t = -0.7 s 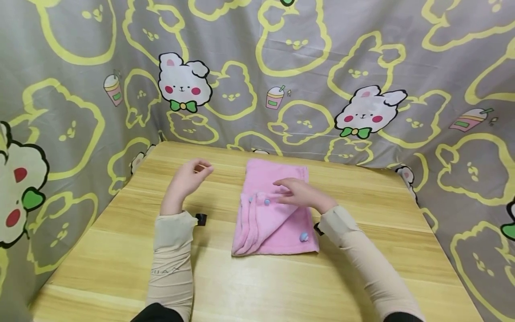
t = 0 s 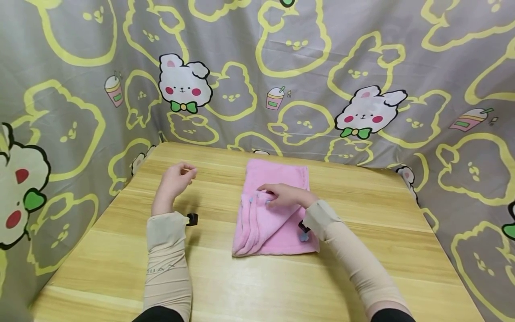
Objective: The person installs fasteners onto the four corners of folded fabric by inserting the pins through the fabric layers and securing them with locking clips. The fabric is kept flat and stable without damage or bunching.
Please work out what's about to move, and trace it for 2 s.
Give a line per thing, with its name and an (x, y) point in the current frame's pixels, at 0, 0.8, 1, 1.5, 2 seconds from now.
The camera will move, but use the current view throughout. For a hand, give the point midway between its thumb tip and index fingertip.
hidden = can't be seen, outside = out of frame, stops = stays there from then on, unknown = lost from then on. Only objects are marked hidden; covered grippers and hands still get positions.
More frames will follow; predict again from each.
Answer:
left hand: (195, 169) (198, 169) (199, 169) (201, 170) (206, 170)
right hand: (263, 199) (302, 230) (304, 236) (287, 212) (285, 218)

